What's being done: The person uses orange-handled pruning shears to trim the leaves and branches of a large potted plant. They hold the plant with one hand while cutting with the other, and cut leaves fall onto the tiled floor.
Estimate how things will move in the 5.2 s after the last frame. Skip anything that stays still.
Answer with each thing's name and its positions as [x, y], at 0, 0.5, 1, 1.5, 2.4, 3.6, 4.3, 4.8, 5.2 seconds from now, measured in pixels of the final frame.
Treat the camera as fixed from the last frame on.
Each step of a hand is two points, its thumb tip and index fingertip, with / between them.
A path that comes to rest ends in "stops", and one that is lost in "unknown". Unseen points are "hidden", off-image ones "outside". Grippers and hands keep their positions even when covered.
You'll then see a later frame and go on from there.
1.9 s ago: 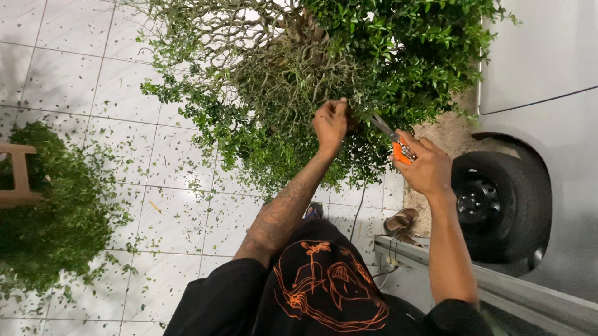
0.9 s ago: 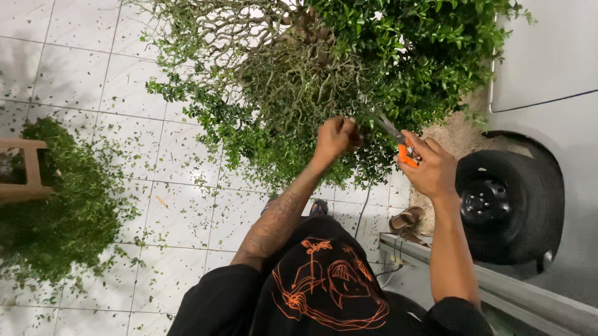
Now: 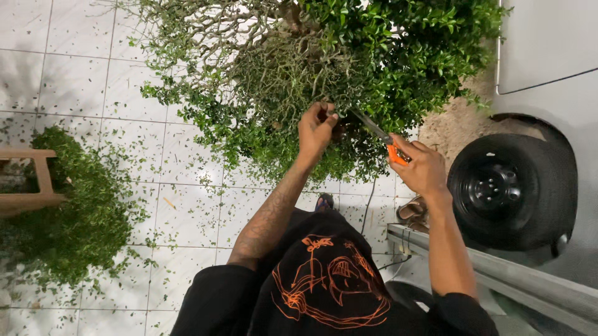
orange-handled pruning shears: [388, 141] [380, 136] [382, 139] [381, 139] [391, 134] [390, 129] [387, 125] [375, 138] [373, 135]
left hand: [337, 113]/[334, 109] [333, 114]/[336, 108] [330, 115]/[331, 112] [337, 116]/[337, 111] [345, 123]/[335, 112] [343, 127]/[335, 109] [340, 125]/[333, 112] [339, 120]/[342, 109] [341, 119]/[343, 108]
right hand: [392, 160]/[392, 137] [383, 148]/[385, 131] [388, 153]/[386, 134] [385, 149]/[384, 135] [399, 151]/[397, 132] [408, 149]/[397, 124] [400, 147]/[392, 122] [374, 157]/[380, 133] [370, 154]/[377, 133]

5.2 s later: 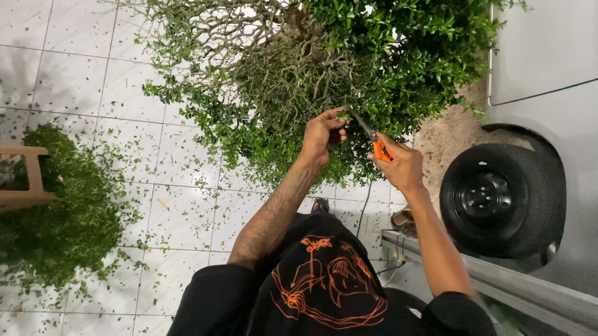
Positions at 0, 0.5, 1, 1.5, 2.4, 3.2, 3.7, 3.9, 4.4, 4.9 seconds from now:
orange-handled pruning shears: [373, 137] [391, 137] [387, 133] [377, 143] [384, 142] [386, 138] [388, 148] [384, 150] [393, 164] [424, 140]
left hand: [342, 121]/[345, 110] [340, 124]/[332, 111] [339, 122]/[331, 110] [340, 123]/[331, 107] [343, 122]/[331, 104] [345, 130]/[328, 108] [340, 129]/[325, 108] [342, 130]/[326, 108] [339, 132]/[339, 145] [370, 87]/[364, 95]
right hand: [370, 156]/[377, 135] [403, 157]/[399, 134] [400, 153]/[393, 130] [376, 159]/[378, 136] [386, 157]/[388, 137] [402, 160]/[393, 136] [392, 175]/[391, 149] [387, 175]/[388, 147] [400, 189]/[396, 163] [418, 172]/[423, 138]

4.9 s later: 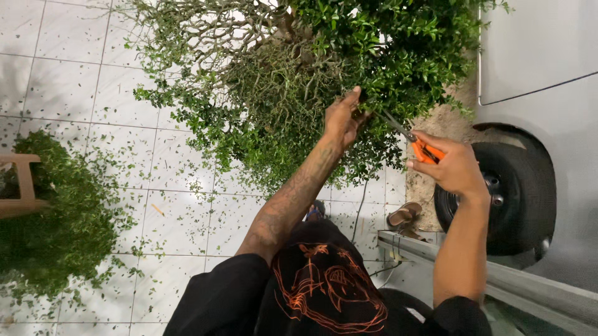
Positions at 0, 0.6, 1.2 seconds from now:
orange-handled pruning shears: [412, 138] [390, 124] [403, 147]
left hand: [358, 87]/[353, 95] [345, 100]/[344, 101] [368, 111]/[363, 92]
right hand: [407, 169]/[411, 136] [393, 147]/[396, 121] [412, 169]/[408, 141]

